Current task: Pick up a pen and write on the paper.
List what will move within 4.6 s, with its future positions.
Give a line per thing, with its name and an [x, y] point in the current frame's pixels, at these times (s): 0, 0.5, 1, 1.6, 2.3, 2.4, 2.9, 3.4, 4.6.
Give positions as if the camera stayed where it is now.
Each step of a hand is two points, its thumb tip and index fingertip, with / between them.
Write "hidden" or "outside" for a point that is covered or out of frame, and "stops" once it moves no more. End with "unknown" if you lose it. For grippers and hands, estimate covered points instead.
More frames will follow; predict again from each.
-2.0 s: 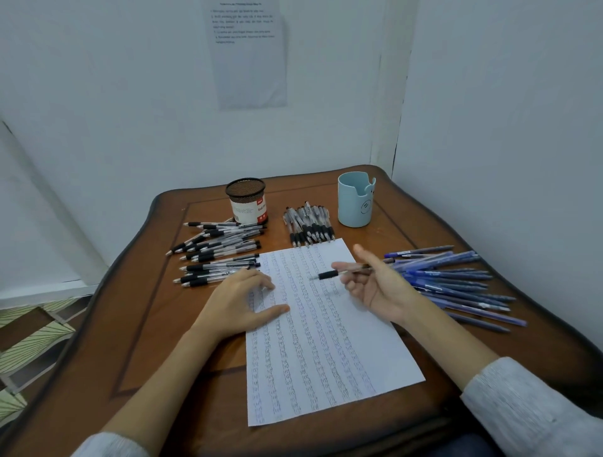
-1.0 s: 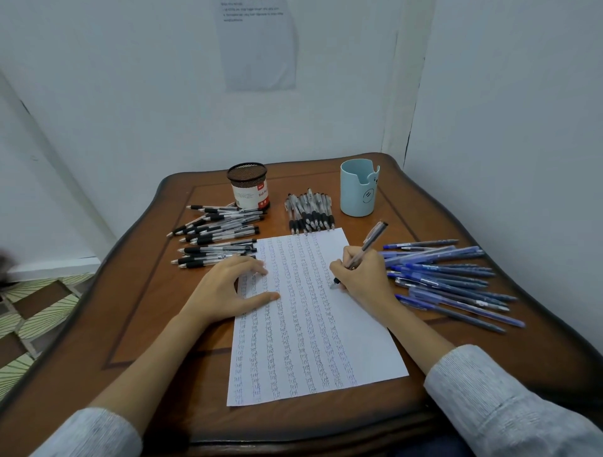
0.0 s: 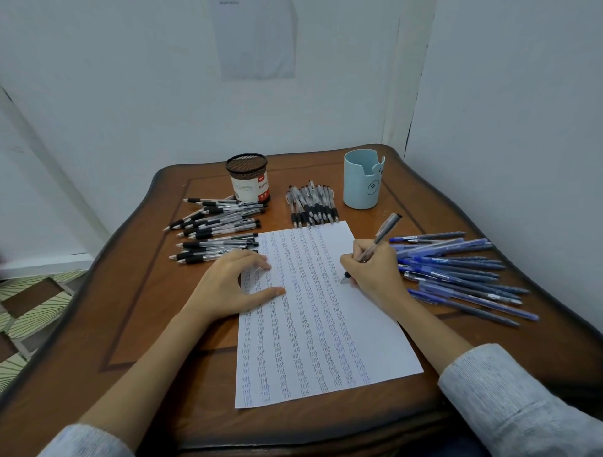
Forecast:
clear pen with black grip: [371, 247] [371, 247] [376, 249] [368, 257] [315, 192] [313, 193] hidden hidden hidden
clear pen with black grip: hidden hidden hidden hidden hidden hidden [223, 230] [234, 229] [368, 285]
left hand: [281, 290]/[273, 268] [281, 290]/[273, 269] [281, 291]/[273, 277] [277, 305]/[281, 288] [277, 302]/[280, 283] [276, 301]/[281, 283] [276, 304]/[280, 282] [277, 303]/[279, 281] [274, 307]/[279, 286]
right hand: [346, 257]/[358, 263] [345, 260]/[356, 265] [354, 235]/[359, 257] [366, 228]/[349, 234] [313, 194]/[314, 193] [308, 191]/[312, 191] [264, 224]/[263, 222] [264, 220]/[261, 217] [365, 227]/[337, 235]

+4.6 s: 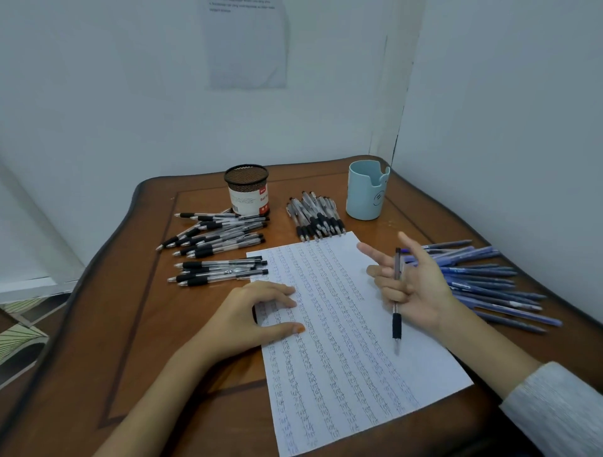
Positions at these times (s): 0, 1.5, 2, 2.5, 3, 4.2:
clear pen with black grip: [397, 300] [398, 256] [391, 263] [393, 261] [395, 261] [384, 267]
right hand: [387, 238]/[355, 248] [355, 260]/[373, 278] [360, 277]/[372, 288] [360, 278]/[373, 288] [362, 279]/[378, 287] [371, 248]/[356, 243]

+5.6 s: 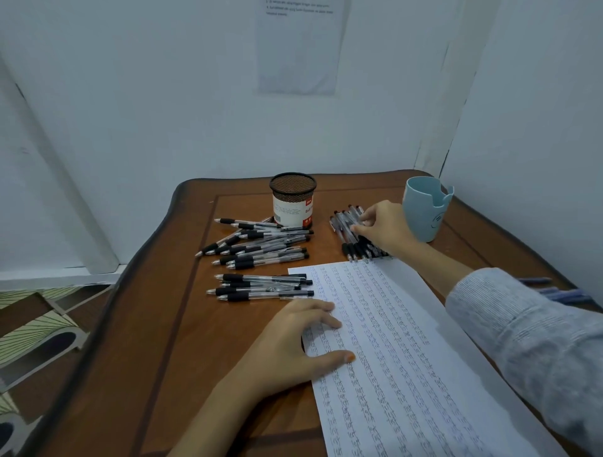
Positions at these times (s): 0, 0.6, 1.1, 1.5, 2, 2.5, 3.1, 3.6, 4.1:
dark green pen: [271, 279] [271, 279] [362, 243] [421, 294] [489, 304] [478, 305] [477, 305] [483, 302] [440, 296]
right hand: [352, 224]/[359, 223] [304, 272]/[297, 266] [385, 205]/[382, 209] [422, 281]/[387, 276] [434, 282]/[431, 310] [427, 313]/[447, 330] [425, 317]/[451, 334] [424, 305]/[448, 323] [417, 283]/[412, 294]

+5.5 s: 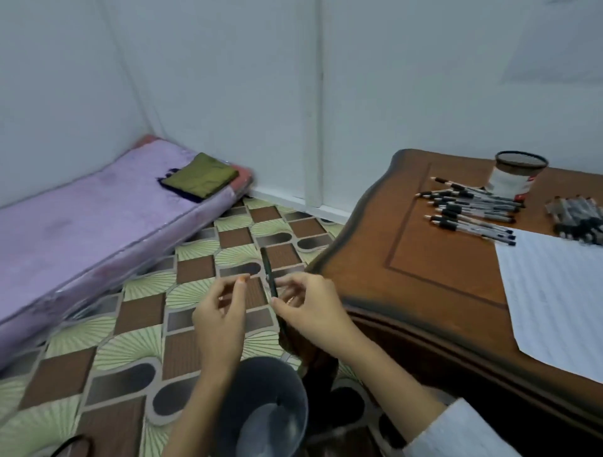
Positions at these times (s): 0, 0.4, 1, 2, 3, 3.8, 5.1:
dark green pen: [270, 280] [262, 432] [265, 440] hidden hidden hidden hidden
clear pen with black grip: hidden hidden hidden [479, 224] [558, 235] outside outside
left hand: [240, 279]/[251, 276] [221, 378]/[224, 368] [215, 350]/[219, 341] [470, 232]/[479, 232] [525, 272]/[514, 255] [583, 281]/[581, 275] outside
right hand: [271, 297]/[270, 283] [254, 415]/[262, 388] [266, 358]/[264, 344] [515, 234]/[509, 232] outside/[599, 221] outside outside

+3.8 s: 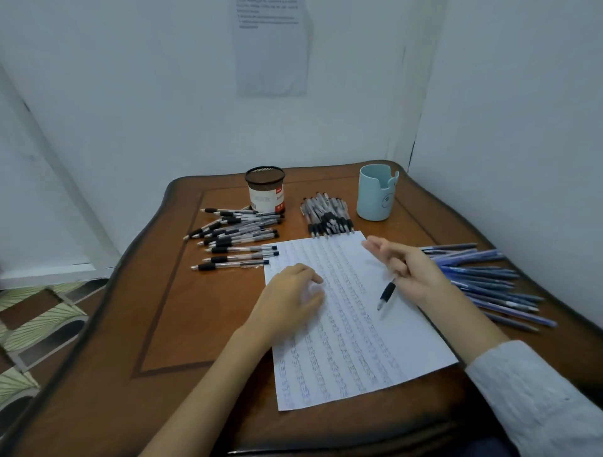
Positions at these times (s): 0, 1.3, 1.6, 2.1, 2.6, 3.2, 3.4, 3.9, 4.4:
clear pen with black grip: [394, 282] [401, 253] [398, 260] [397, 260] [400, 259] [400, 259] [404, 255] [389, 268] [381, 267]
left hand: [323, 286]/[323, 278] [347, 298]/[341, 280] [347, 298]/[341, 280] [347, 299]/[341, 280] [346, 299]/[341, 281] [346, 298]/[341, 280] [345, 296]/[338, 277] [323, 286]/[326, 271] [319, 279]/[323, 271]
right hand: [380, 241]/[368, 239] [358, 257]/[377, 271] [365, 268]/[378, 279] [366, 272]/[378, 280] [368, 271]/[379, 277] [367, 271]/[381, 278] [368, 262]/[381, 275] [367, 252]/[366, 241] [374, 247]/[365, 247]

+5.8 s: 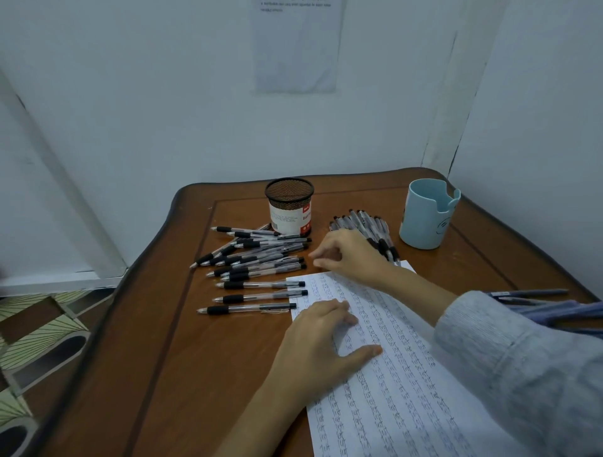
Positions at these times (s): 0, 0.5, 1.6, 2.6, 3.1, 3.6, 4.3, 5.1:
clear pen with black grip: [264, 271] [274, 270] [498, 365] [495, 326] [484, 327] [486, 328] [487, 326] [472, 334]
left hand: [385, 348]/[367, 309] [385, 350]/[365, 309] [383, 353]/[362, 325] [383, 356]/[363, 324] [385, 357]/[363, 324] [389, 357]/[362, 326] [385, 356]/[363, 325] [356, 392]/[353, 348]
right hand: [312, 260]/[307, 254] [310, 263]/[312, 260] [457, 308]/[428, 293] [433, 320]/[460, 348] [431, 333]/[454, 354] [433, 335]/[457, 354] [436, 335]/[460, 353] [447, 302]/[430, 292]

